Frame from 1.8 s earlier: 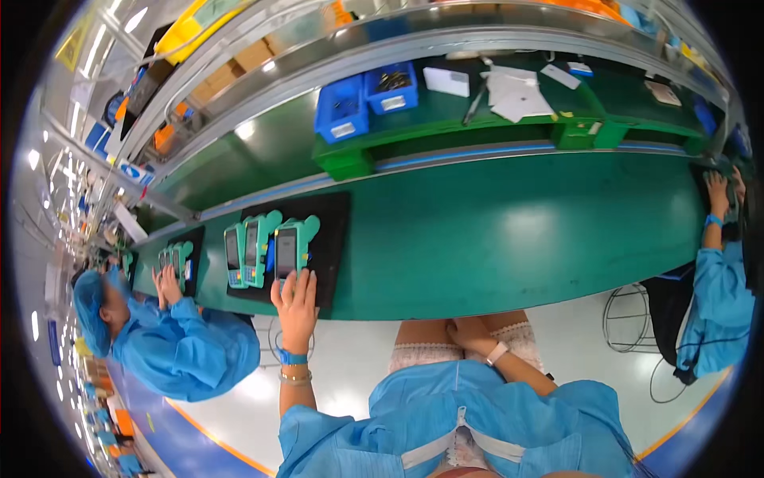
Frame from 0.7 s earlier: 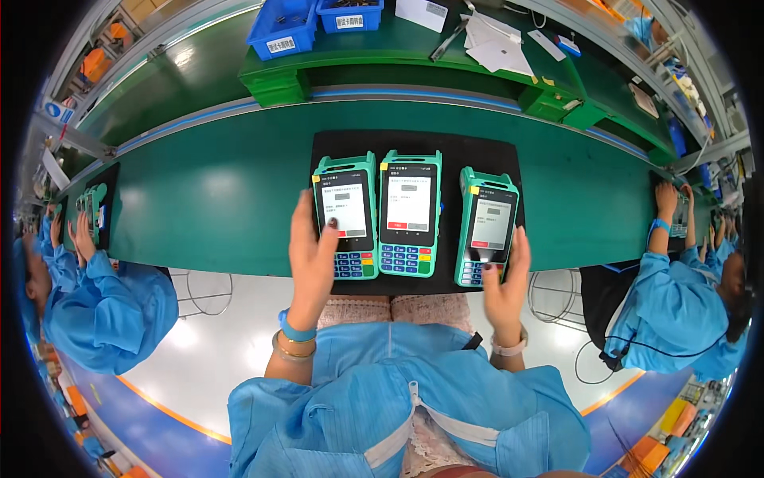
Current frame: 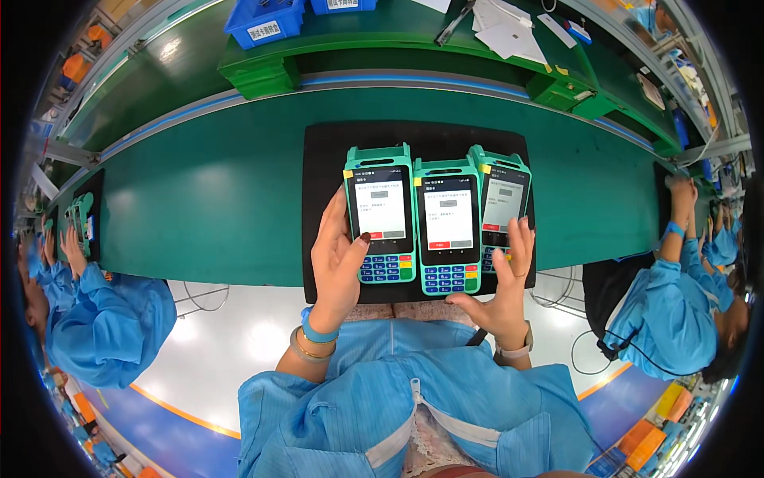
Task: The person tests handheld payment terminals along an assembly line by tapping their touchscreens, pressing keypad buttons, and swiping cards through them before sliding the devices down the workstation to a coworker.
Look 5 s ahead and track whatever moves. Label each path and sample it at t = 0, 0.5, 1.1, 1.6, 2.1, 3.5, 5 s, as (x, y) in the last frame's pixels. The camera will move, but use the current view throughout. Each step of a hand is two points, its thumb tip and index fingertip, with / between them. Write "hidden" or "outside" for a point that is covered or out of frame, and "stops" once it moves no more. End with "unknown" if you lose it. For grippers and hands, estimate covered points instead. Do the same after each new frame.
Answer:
green payment terminal: (381, 215) (378, 214) (379, 215) (381, 217) hidden (354, 223) (337, 209)
green payment terminal: (448, 226) (444, 210) stops
green payment terminal: (503, 208) (505, 213) (509, 214) (509, 214) (509, 214) (507, 213) (519, 208)
right hand: (446, 298)/(494, 246) (430, 284)/(454, 234) (481, 260)/(499, 230) (456, 270)/(476, 233) (461, 282)/(492, 241) (478, 264)/(518, 230) (479, 260)/(501, 231)

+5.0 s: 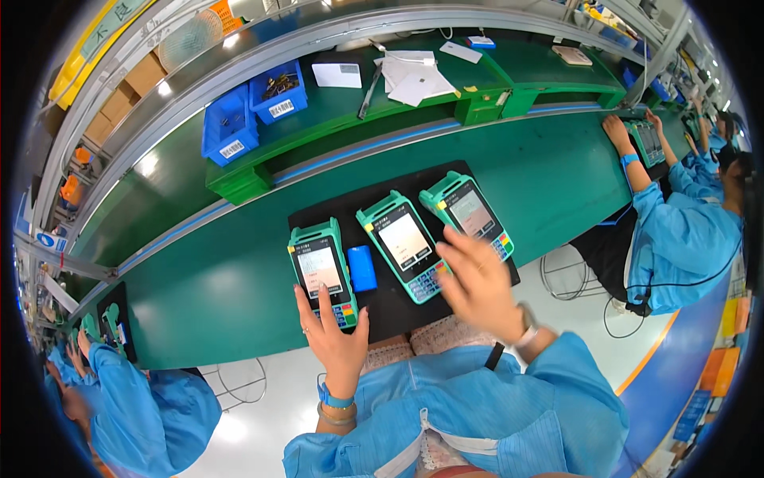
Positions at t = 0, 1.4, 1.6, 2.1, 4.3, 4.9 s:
short white USB cable: hidden (370, 347) (366, 320) (365, 321) hidden hidden
left hand: (360, 312)/(322, 287) (364, 326)/(374, 319) (376, 299)/(381, 306) (389, 277)/(390, 296) (395, 287)/(396, 271) (395, 287)/(395, 273)
right hand: (438, 275)/(443, 245) (405, 318)/(422, 255) (406, 284)/(422, 224) (411, 288)/(436, 230) (414, 278)/(418, 233) (409, 277)/(420, 228)

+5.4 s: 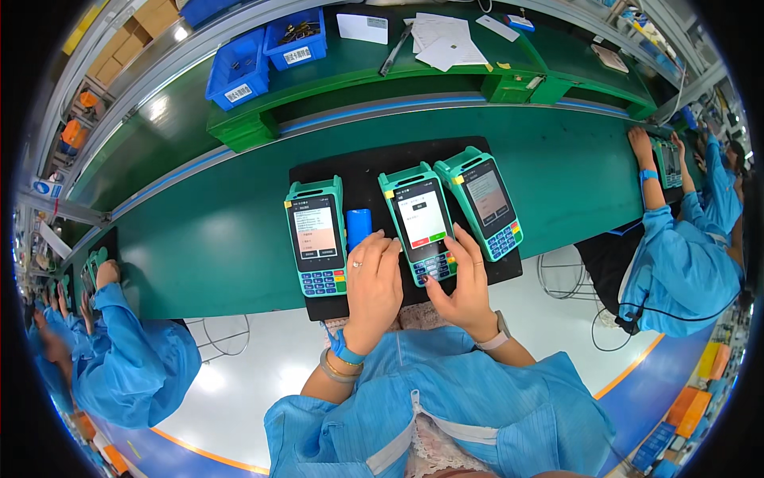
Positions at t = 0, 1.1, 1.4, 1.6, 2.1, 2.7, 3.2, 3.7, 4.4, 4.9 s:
green payment terminal: (316, 237) (316, 237) (316, 237) (316, 237) (318, 235) (360, 238) stops
green payment terminal: (483, 203) (483, 203) (483, 203) (483, 203) (471, 213) stops
short white USB cable: hidden (362, 267) (334, 40) (334, 42) (347, 57) stops
left hand: (394, 260)/(397, 243) (361, 266)/(369, 250) (329, 55)/(320, 52) (347, 68)/(344, 62) (307, 238)/(280, 204) (381, 266)/(320, 217) (385, 268)/(324, 214) (373, 268)/(318, 218) (369, 276)/(347, 247) (384, 277)/(365, 254)
right hand: (429, 278)/(448, 237) (407, 280)/(439, 228) (478, 263)/(504, 227) (513, 242)/(533, 213) (487, 232)/(497, 209) (466, 262)/(471, 240) (449, 276)/(445, 256) (486, 264)/(489, 246) (413, 246)/(416, 221) (458, 234)/(460, 216)

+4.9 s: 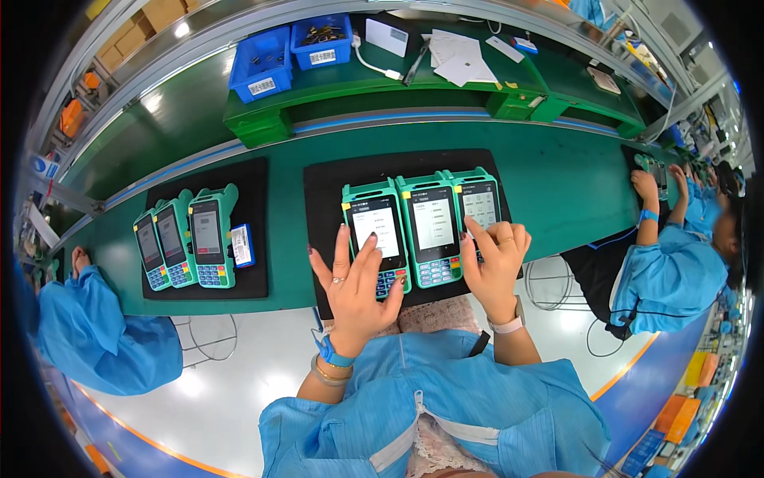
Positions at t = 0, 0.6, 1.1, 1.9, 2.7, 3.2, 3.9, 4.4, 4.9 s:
black foam mat: (406, 228) (406, 228) (406, 228) (557, 188) (638, 164) stops
green payment terminal: (376, 238) (376, 238) (376, 238) (535, 192) (577, 179) (577, 179) (577, 179) (577, 179) hidden
green payment terminal: (432, 229) (432, 229) (432, 229) (585, 187) (602, 182) (602, 182) (602, 182) (602, 182) hidden
green payment terminal: (479, 215) (479, 215) (479, 215) (620, 188) (622, 186) (622, 186) (622, 186) hidden hidden
left hand: (394, 277)/(376, 255) (392, 275)/(376, 247) (309, 265)/(292, 241) (485, 227)/(500, 195) (458, 362)/(467, 360) (467, 338)/(471, 340) (451, 384)/(442, 379) (451, 380)/(444, 376) (464, 346)/(463, 340)
right hand: (465, 238)/(468, 221) (463, 238)/(465, 219) (505, 230)/(508, 216) (488, 385)/(477, 382) (599, 191)/(604, 177) (496, 328)/(492, 318) (478, 372)/(477, 370) (478, 340)/(486, 320) (517, 337)/(509, 332)

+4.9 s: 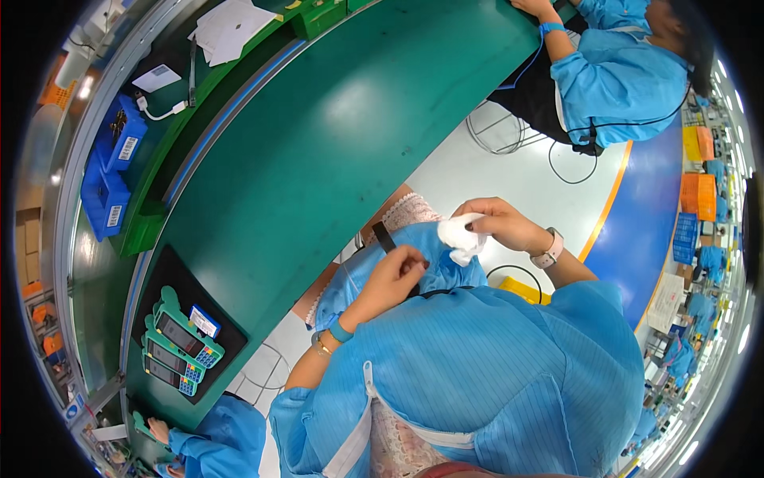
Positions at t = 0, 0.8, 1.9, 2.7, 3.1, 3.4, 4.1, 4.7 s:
black foam mat: (189, 323) (189, 323) (189, 323) (213, 306) (214, 295) (248, 254) (317, 188) (319, 188)
green payment terminal: (168, 374) (168, 374) (168, 374) (182, 359) (185, 352) (212, 314) (281, 238) (283, 233)
green payment terminal: (173, 357) (173, 357) (173, 357) (192, 336) (197, 326) (231, 280) (315, 195) (318, 191)
green payment terminal: (185, 335) (185, 335) (185, 335) (219, 302) (224, 289) (269, 231) (364, 151) (367, 147)
blue battery pack with white label: (204, 321) (204, 321) (204, 321) (244, 286) (251, 272) (300, 211) (398, 137) (399, 135)
blue battery pack: hidden hidden hidden hidden (200, 312) (232, 259) (319, 170) (315, 170)
white tissue: (461, 237) (314, 226) (336, 449) outside outside outside (454, 460) (318, 469)
left hand: (424, 266)/(421, 260) (242, 230)/(247, 229) (239, 440)/(180, 415) (167, 375)/(163, 372) (168, 370)/(168, 367) (186, 341)/(187, 340) (242, 280)/(232, 277) (247, 281)/(233, 276)
right hand: (467, 232)/(458, 230) (350, 153)/(341, 164) (386, 438)/(339, 426) outside outside outside (466, 464)/(371, 477) outside/(251, 458)

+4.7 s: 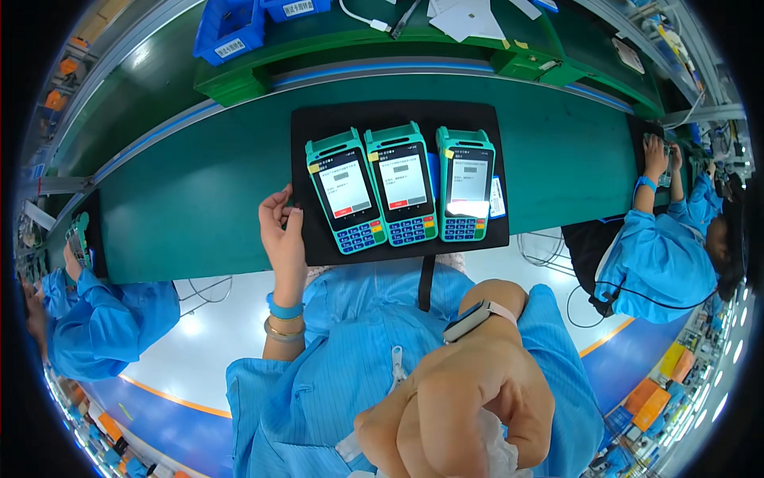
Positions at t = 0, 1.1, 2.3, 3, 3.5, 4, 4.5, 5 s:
blue battery pack: (433, 174) (408, 175) hidden hidden hidden hidden hidden hidden
white tissue: (495, 448) (395, 383) (385, 319) outside outside (332, 381) outside hidden
left hand: (293, 208)/(282, 193) (358, 392)/(357, 394) (378, 338)/(379, 322) outside outside (329, 385)/(325, 386) (299, 475)/outside (312, 391)/(304, 392)
right hand: (548, 467)/(449, 439) (396, 394)/(404, 403) (403, 322)/(398, 327) (365, 443)/(343, 452) (334, 425)/(313, 433) (355, 384)/(329, 384) (459, 368)/(461, 357) (463, 327)/(465, 317)

